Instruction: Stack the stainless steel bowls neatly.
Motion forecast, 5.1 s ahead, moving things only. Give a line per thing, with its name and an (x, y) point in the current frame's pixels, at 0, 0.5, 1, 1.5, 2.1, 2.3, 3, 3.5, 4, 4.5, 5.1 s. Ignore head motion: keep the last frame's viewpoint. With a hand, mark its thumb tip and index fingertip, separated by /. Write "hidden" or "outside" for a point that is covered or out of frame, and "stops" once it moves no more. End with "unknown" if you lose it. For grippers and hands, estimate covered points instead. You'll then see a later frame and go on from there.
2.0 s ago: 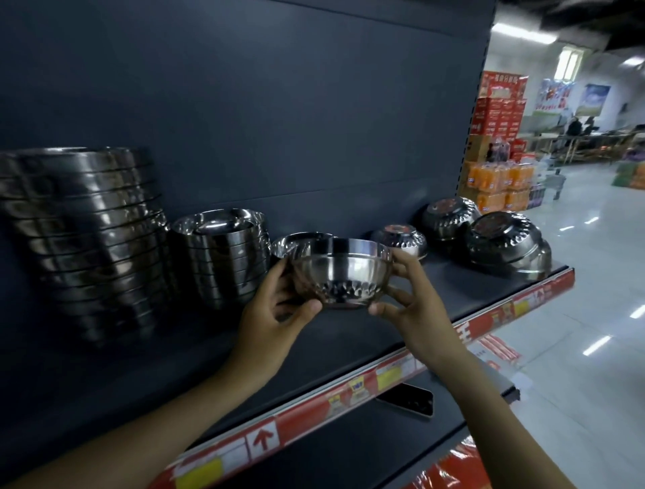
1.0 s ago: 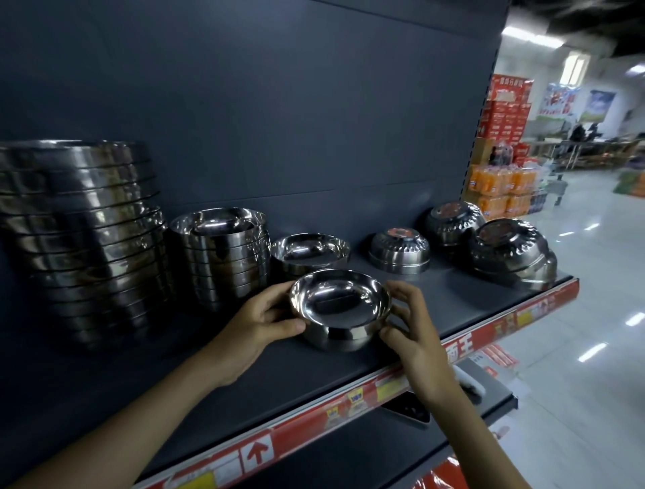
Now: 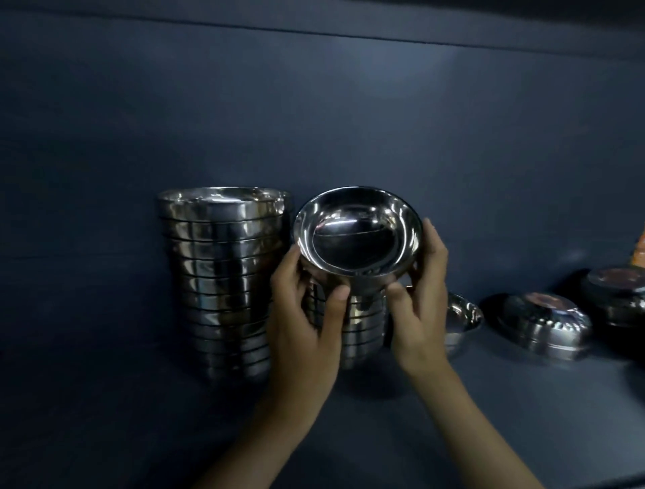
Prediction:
stainless steel bowl: (357, 239) (349, 253) (344, 264) (337, 263) stops
stainless steel bowl: (545, 324) (545, 324) (545, 324) (545, 324) (545, 324) (545, 324) (550, 329) (575, 312) (591, 322) (581, 333) (627, 308)
left hand: (338, 285)/(302, 244) (350, 299)/(329, 250) (354, 312)/(328, 266) (393, 337)/(399, 297) (546, 346)/(548, 326) (538, 338)/(528, 314) (513, 315)/(501, 326) (548, 329)/(522, 299) (560, 322)/(532, 291) (540, 326)/(518, 300) (609, 314)/(563, 270)
right hand: (393, 270)/(420, 219) (379, 276)/(396, 232) (382, 286)/(384, 253) (440, 301)/(448, 264) (588, 349)/(602, 340) (598, 350)/(605, 338) (607, 336)/(597, 350) (636, 322)/(623, 323) outside outside/(644, 324) outside

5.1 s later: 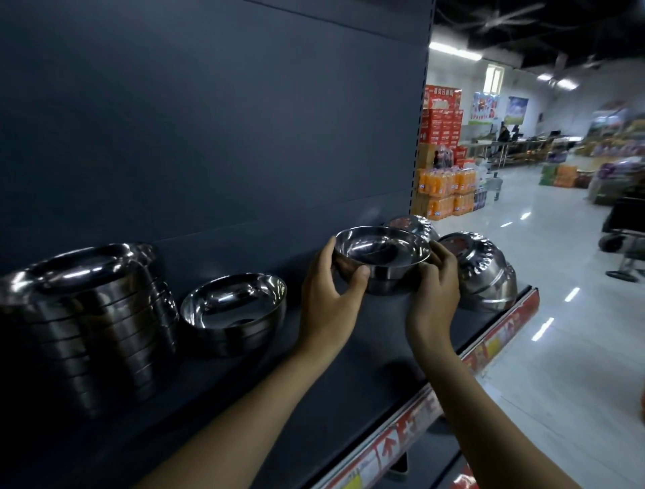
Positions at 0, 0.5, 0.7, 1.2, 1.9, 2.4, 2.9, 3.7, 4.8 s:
stainless steel bowl: (381, 258) (218, 218) (92, 212) (48, 249) (57, 271) stops
stainless steel bowl: (474, 261) (474, 261) (474, 261) (474, 261) (474, 261) (474, 261) (458, 263) (448, 259) (212, 415)
left hand: (368, 267)/(339, 234) (191, 247)/(152, 203) (57, 250)/outside (46, 298)/outside (102, 338)/(70, 272) (362, 295)/(353, 261) (421, 272)/(413, 266) (430, 263)/(427, 267) outside/(122, 421)
right hand: (425, 264)/(429, 236) (252, 230)/(293, 186) (103, 263)/(195, 183) (100, 250)/(158, 206) (160, 283)/(190, 235) (431, 281)/(436, 267) (494, 274)/(506, 261) (495, 267)/(495, 249) (285, 446)/(252, 386)

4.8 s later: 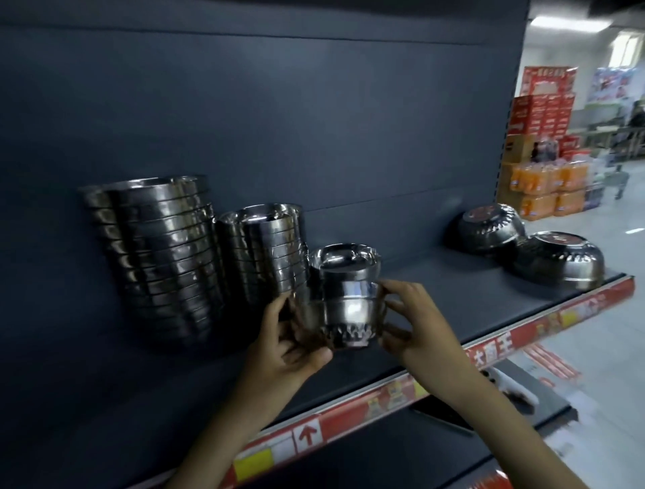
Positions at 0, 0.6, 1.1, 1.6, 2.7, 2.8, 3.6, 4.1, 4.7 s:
stainless steel bowl: (340, 315) (312, 334) (300, 297) (264, 171) (257, 204) stops
left hand: (325, 357)/(302, 297) (292, 388)/(271, 329) (278, 346)/(256, 281) (248, 188)/(222, 147) (270, 263)/(252, 218) (268, 264)/(248, 217) (408, 252)/(401, 224) (522, 268)/(512, 257) (527, 251)/(526, 261)
right hand: (387, 340)/(372, 290) (359, 348)/(349, 320) (324, 325)/(344, 274) (297, 174)/(291, 157) (296, 208)/(283, 205) (296, 207)/(284, 206) (460, 254)/(452, 234) (589, 270)/(603, 260) (587, 264)/(586, 258)

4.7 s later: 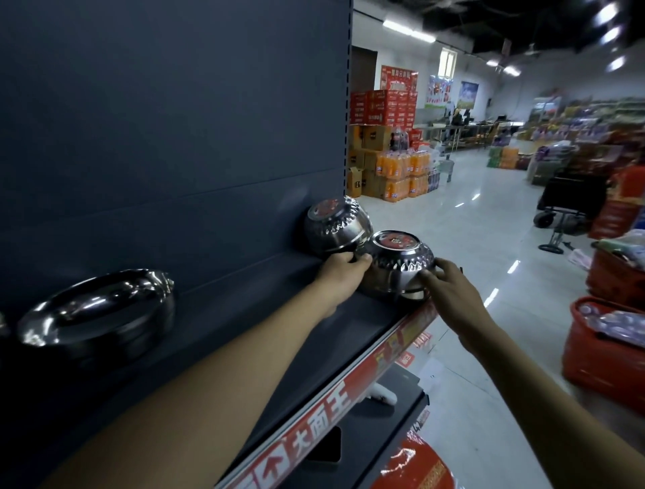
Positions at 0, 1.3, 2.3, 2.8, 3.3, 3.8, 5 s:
stainless steel bowl: (395, 261) (202, 370) (173, 383) (101, 260) (110, 278) (104, 297) (97, 294)
left hand: (369, 256)/(370, 266) (130, 461)/(80, 380) (86, 472)/(64, 373) (28, 356)/(4, 282) (84, 361)/(65, 293) (95, 380)/(81, 314) (302, 235)/(301, 237)
right hand: (423, 268)/(424, 259) (233, 435)/(242, 329) (146, 468)/(230, 365) (123, 289)/(171, 225) (154, 283)/(167, 235) (140, 306)/(154, 262) (353, 237)/(369, 228)

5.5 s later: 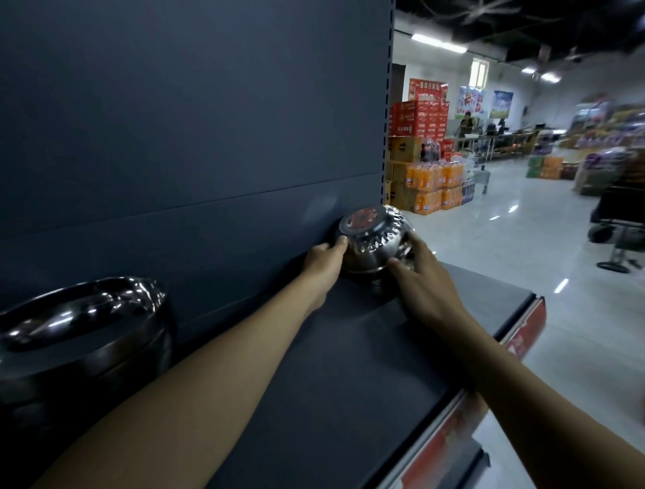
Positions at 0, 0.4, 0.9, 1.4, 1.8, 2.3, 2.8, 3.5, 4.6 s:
stainless steel bowl: (373, 238) (358, 236) (278, 340) (223, 447) (191, 480) outside outside (66, 312) (54, 297)
left hand: (344, 235)/(347, 250) (325, 242)/(315, 234) (231, 424)/(176, 346) outside/(91, 403) outside/(91, 401) outside/(68, 410) outside outside (344, 284)/(332, 263)
right hand: (390, 254)/(401, 225) (391, 256)/(403, 240) (309, 404)/(372, 303) outside/(315, 367) outside/(278, 459) outside/(298, 476) outside/(129, 255) (141, 310)/(128, 261) (405, 271)/(415, 263)

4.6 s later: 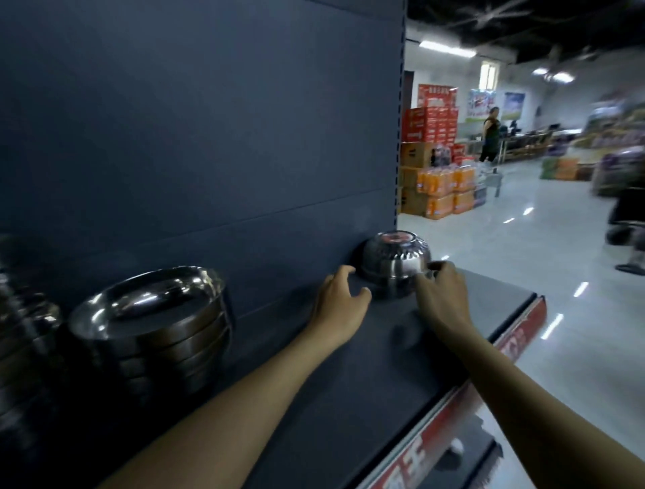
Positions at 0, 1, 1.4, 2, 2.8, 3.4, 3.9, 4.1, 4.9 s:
stainless steel bowl: (396, 258) (386, 265) (354, 298) (335, 363) (310, 384) (176, 290) (105, 288) (122, 302) (76, 312)
left hand: (366, 287)/(355, 269) (365, 270)/(347, 256) (339, 323)/(318, 294) (302, 406)/(264, 327) (299, 405)/(265, 335) (158, 359)/(129, 288) (142, 333)/(100, 275) (164, 340)/(136, 297) (108, 378)/(69, 313)
right hand: (419, 276)/(428, 268) (415, 279)/(408, 269) (407, 302)/(404, 298) (333, 412)/(398, 308) (352, 417)/(389, 327) (252, 338)/(325, 255) (199, 290)/(204, 251) (206, 305)/(220, 259) (170, 325)/(224, 271)

